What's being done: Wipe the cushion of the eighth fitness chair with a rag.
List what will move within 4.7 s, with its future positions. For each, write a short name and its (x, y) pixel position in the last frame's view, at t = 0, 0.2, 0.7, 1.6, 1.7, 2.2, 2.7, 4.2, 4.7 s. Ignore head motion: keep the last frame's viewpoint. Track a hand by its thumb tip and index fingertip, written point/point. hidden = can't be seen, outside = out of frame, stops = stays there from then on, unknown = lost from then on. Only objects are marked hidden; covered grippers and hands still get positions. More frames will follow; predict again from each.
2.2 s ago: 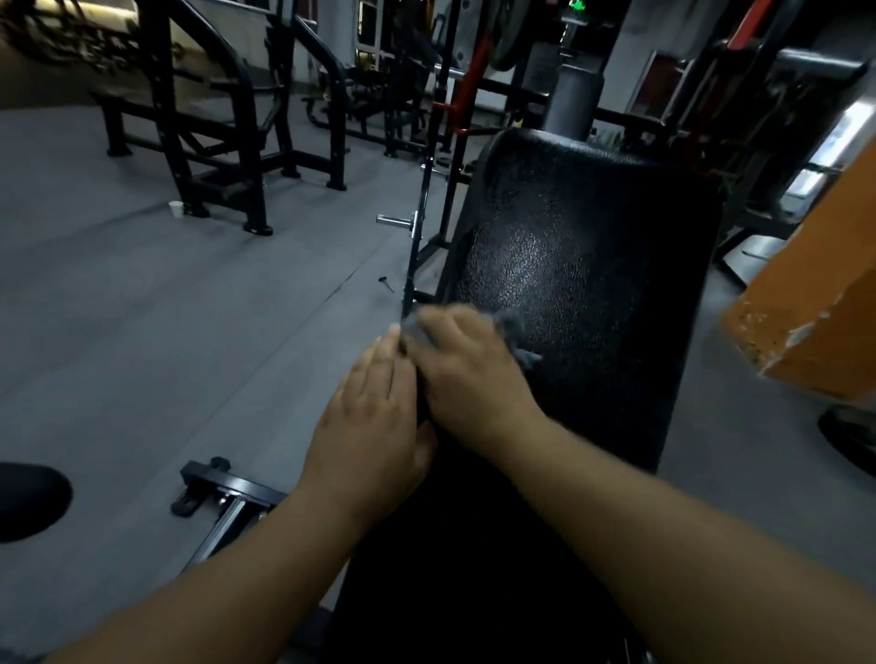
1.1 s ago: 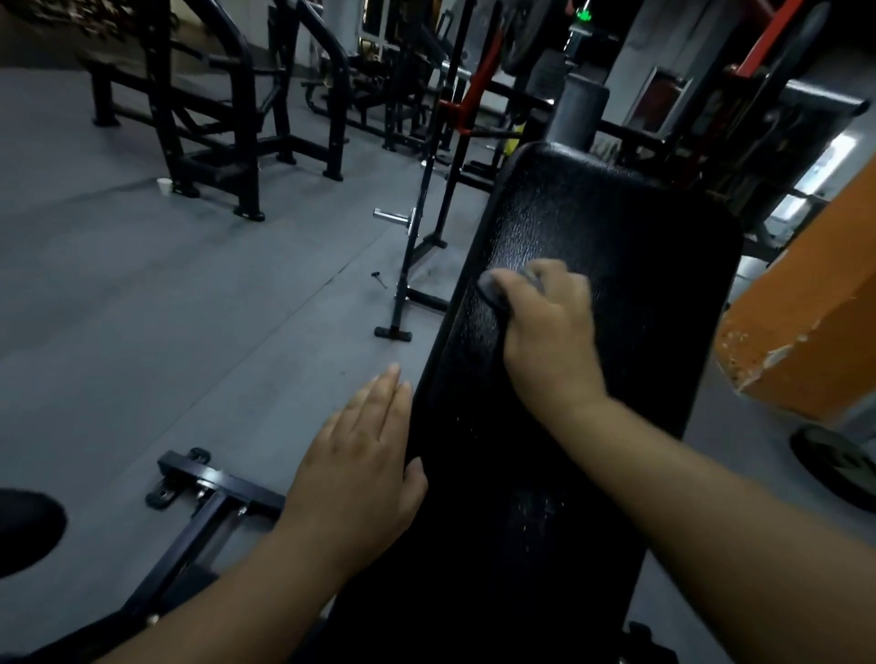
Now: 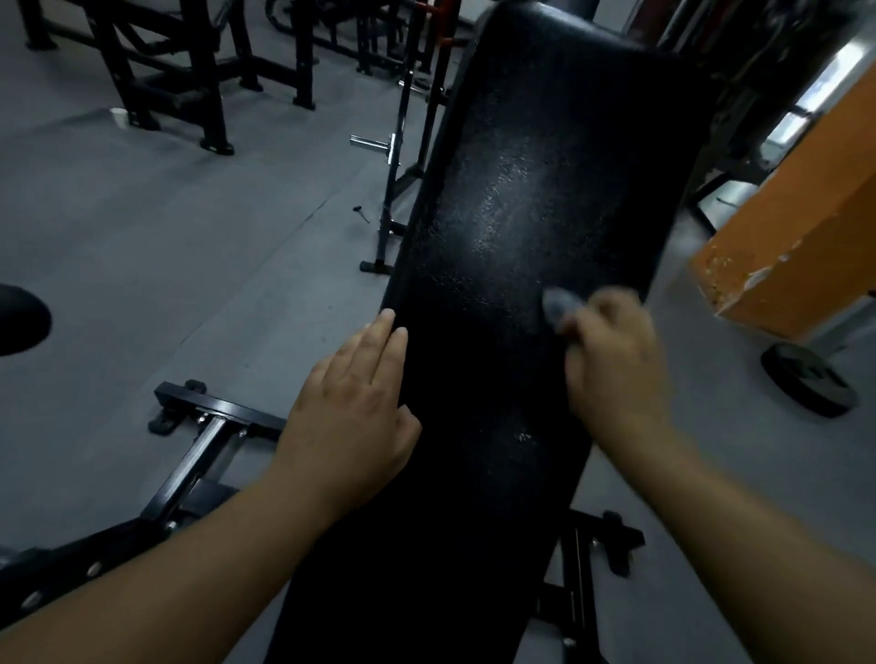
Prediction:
blue-grey rag: (564, 308) (517, 380) (561, 381) (382, 297) (347, 401) (453, 453) (541, 391) (474, 481) (435, 623)
left hand: (401, 408)/(390, 340) (435, 418)/(427, 347) (446, 459)/(447, 385) (360, 469)/(346, 389) (354, 483)/(348, 427) (355, 512)/(366, 417) (413, 516)/(427, 433) (423, 591)/(434, 495) (416, 618)/(410, 529)
right hand: (569, 334)/(562, 331) (530, 412)/(516, 395) (575, 412)/(559, 397) (386, 338)/(379, 324) (361, 436)/(348, 420) (466, 473)/(460, 464) (550, 419)/(545, 417) (490, 520)/(476, 502) (459, 662)/(439, 638)

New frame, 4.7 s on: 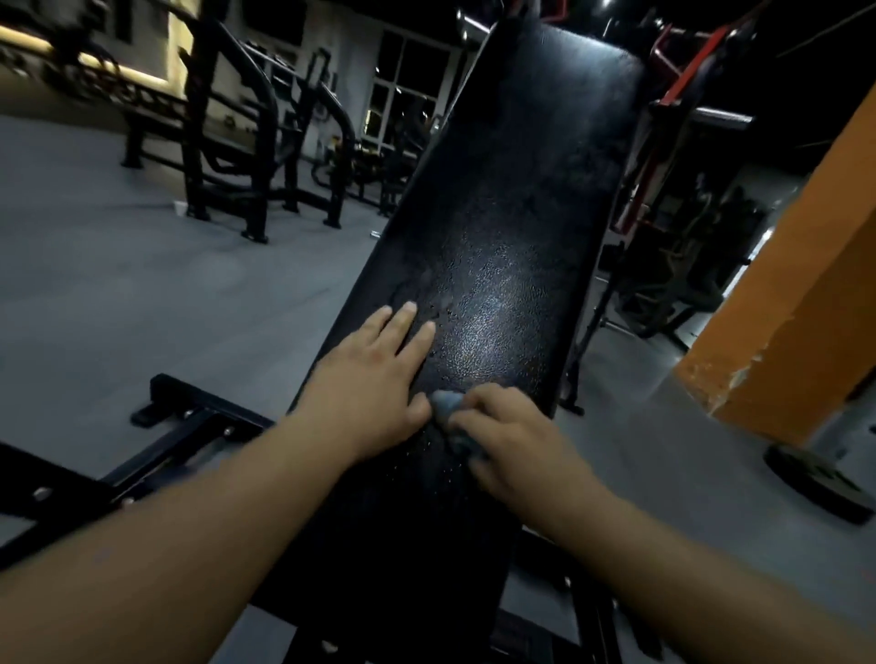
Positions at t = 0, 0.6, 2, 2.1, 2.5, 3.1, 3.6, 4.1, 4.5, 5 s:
blue-grey rag: (449, 411) (415, 241) (330, 405) (335, 345) (299, 404) (308, 617) (458, 451) (411, 582) outside (249, 573)
left hand: (431, 389)/(430, 317) (401, 472)/(360, 382) (335, 575)/(266, 474) (337, 580)/(265, 478) (334, 606)/(241, 487) (335, 646)/(254, 500) outside/(364, 533) outside/(371, 545) outside/(351, 545) outside/(189, 567)
right hand: (473, 451)/(451, 437) (429, 286)/(406, 251) (370, 425)/(339, 420) (363, 381)/(338, 363) (337, 429)/(313, 420) (344, 634)/(309, 622) (481, 466)/(461, 457) (435, 587)/(414, 585) outside (284, 589)/(260, 576)

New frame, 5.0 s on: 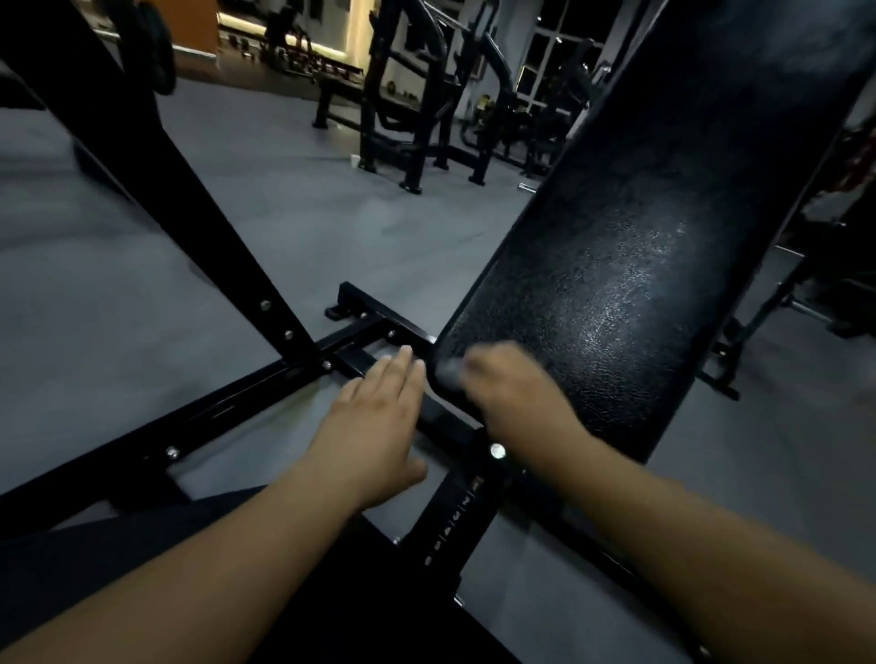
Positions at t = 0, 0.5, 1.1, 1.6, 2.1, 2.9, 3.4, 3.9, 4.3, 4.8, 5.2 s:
blue-grey rag: (453, 371) (455, 317) (362, 505) (357, 581) (342, 492) (313, 530) (427, 649) outside outside outside outside
left hand: (431, 450)/(423, 346) (433, 459)/(423, 360) (325, 555)/(359, 443) (298, 588)/(305, 483) (297, 597)/(308, 498) (284, 629)/(274, 496) (280, 620)/(288, 512) (294, 661)/(321, 541) outside/(333, 581) outside/(340, 595) outside/(326, 608)
right hand: (477, 388)/(459, 377) (476, 331)/(460, 324) (391, 502)/(361, 492) (365, 610)/(333, 570) (347, 438)/(326, 461) (293, 573)/(290, 510) outside/(402, 606) outside/(428, 583) outside/(403, 616) outside outside

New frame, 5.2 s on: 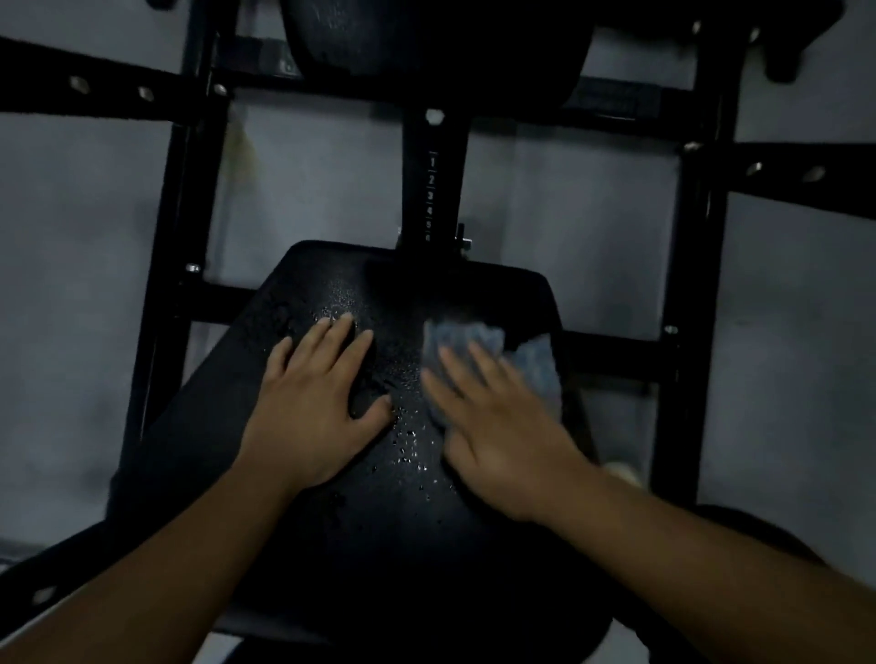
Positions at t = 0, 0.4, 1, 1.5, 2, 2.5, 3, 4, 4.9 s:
blue-grey rag: (490, 370) (492, 442) (541, 540) (502, 567) (426, 486) (400, 454) (291, 447) (232, 429) (258, 313)
left hand: (387, 393)/(366, 328) (385, 392)/(365, 327) (406, 512)/(403, 443) (382, 536)/(385, 460) (309, 519)/(318, 444) (284, 493)/(295, 424) (268, 473)/(283, 412) (236, 423)/(253, 365) (189, 402)/(202, 339)
right hand: (448, 427)/(429, 369) (426, 493)/(422, 427) (483, 622)/(473, 540) (460, 615)/(457, 535) (426, 426)/(460, 378) (370, 436)/(431, 384) (290, 468)/(305, 415) (215, 446)/(224, 433) (282, 358)/(255, 347)

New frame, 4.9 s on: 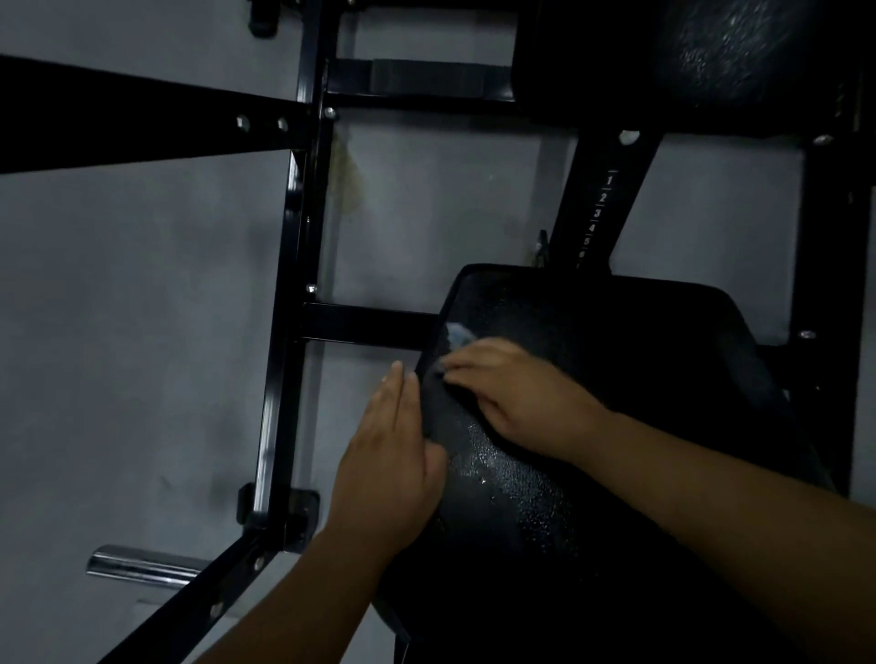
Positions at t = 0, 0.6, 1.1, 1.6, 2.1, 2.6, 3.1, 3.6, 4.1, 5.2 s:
blue-grey rag: (458, 342) (477, 375) (439, 539) (371, 527) (537, 500) (616, 477) (756, 613) (872, 571) (834, 621) (711, 457)
left hand: (427, 437)/(411, 371) (412, 483)/(410, 405) (384, 530)/(390, 461) (325, 559)/(321, 480) (389, 555)/(394, 481) (559, 605)/(554, 518) (754, 596)/(738, 549) (752, 603)/(794, 554) (805, 609)/(793, 607) (694, 470)/(655, 399)
right hand: (488, 387)/(455, 376) (472, 438)/(449, 406) (459, 647)/(419, 592) (413, 599)/(367, 571) (553, 555)/(529, 485) (641, 529)/(609, 476) (799, 577)/(734, 525) outside/(871, 493) outside (724, 375)/(748, 339)

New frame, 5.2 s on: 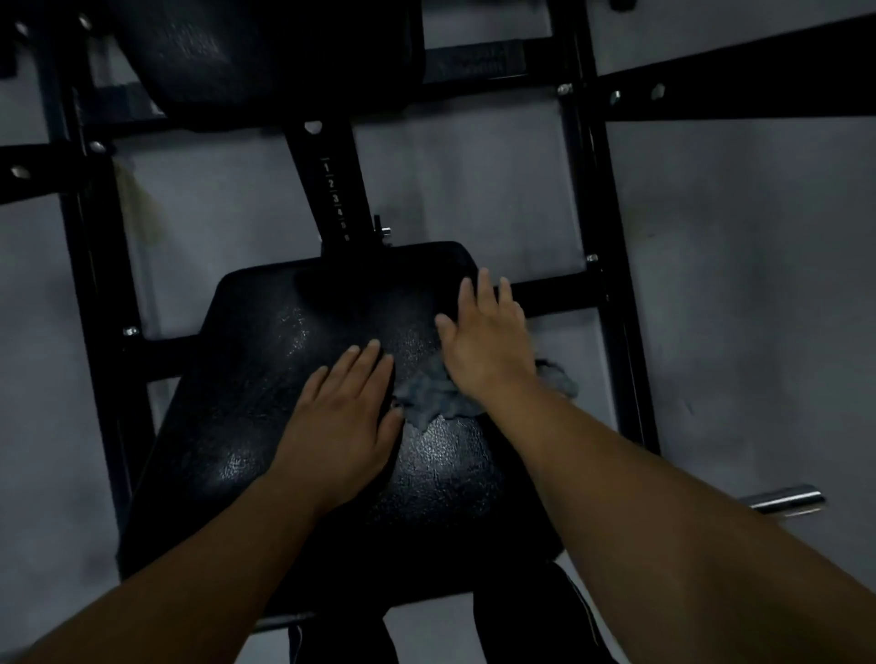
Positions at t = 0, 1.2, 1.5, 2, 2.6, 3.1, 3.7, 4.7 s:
blue-grey rag: (458, 387) (420, 270) (429, 336) (399, 327) (400, 339) (366, 399) (250, 453) (262, 302)
left hand: (398, 405)/(386, 353) (358, 372)/(356, 332) (339, 350)/(337, 311) (321, 357)/(327, 325) (294, 392)/(297, 354) (269, 462)/(273, 410) (219, 474)/(226, 412) (187, 411)/(191, 360)
right hand: (445, 316)/(470, 280) (447, 281)/(441, 261) (442, 317)/(424, 316) (422, 317)/(412, 317) (391, 335)/(408, 329) (376, 420)/(383, 411) (261, 492)/(244, 474) (289, 295)/(277, 278)

